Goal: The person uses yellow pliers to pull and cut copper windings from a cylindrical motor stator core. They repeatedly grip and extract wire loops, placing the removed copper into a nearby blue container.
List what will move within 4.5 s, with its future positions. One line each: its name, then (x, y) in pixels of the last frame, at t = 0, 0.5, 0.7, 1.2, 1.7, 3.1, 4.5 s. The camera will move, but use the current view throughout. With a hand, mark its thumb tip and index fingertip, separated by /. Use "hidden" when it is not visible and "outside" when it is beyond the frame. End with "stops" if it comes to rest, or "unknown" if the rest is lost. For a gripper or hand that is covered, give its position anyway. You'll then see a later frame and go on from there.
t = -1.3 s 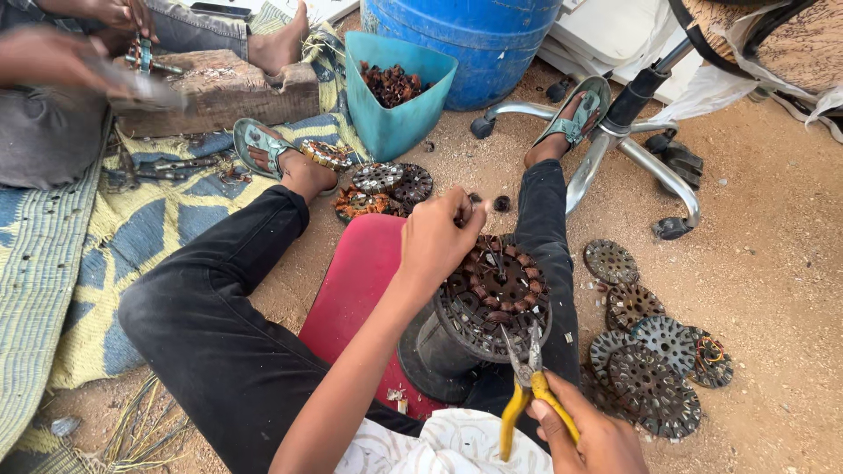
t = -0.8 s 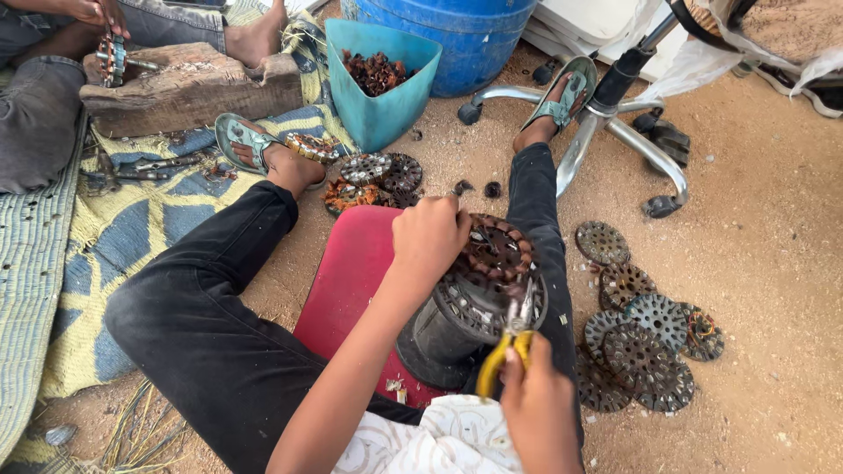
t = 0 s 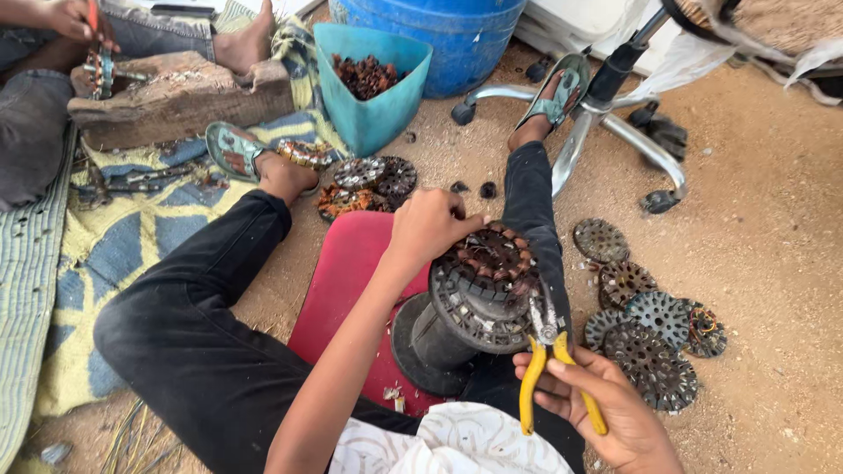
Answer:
yellow-handled pliers: (551, 352) (526, 353) (518, 351) (522, 354) (523, 368) (540, 374) (533, 399)
left hand: (485, 223)/(458, 223) (491, 232)/(467, 225) (490, 233)/(465, 224) (490, 235)/(466, 226) (494, 237)/(468, 230) (511, 316)/(492, 310) (474, 228)/(484, 259)
right hand: (556, 365)/(534, 350) (566, 370)/(514, 353) (553, 372)/(504, 354) (540, 365)/(505, 367) (532, 393)/(545, 355) (551, 410)/(552, 348) (541, 430)/(539, 384)

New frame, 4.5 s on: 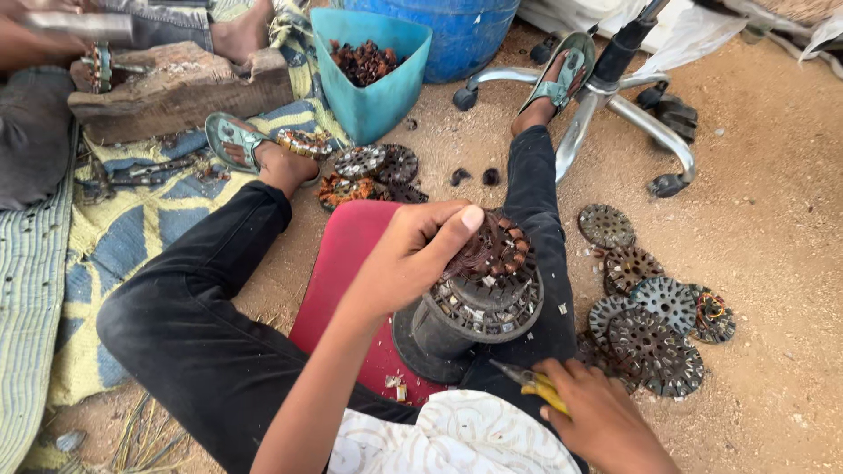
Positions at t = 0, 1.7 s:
left hand: (472, 214)/(483, 245) (260, 148)/(311, 152)
right hand: (545, 416)/(543, 370) (619, 10)/outside

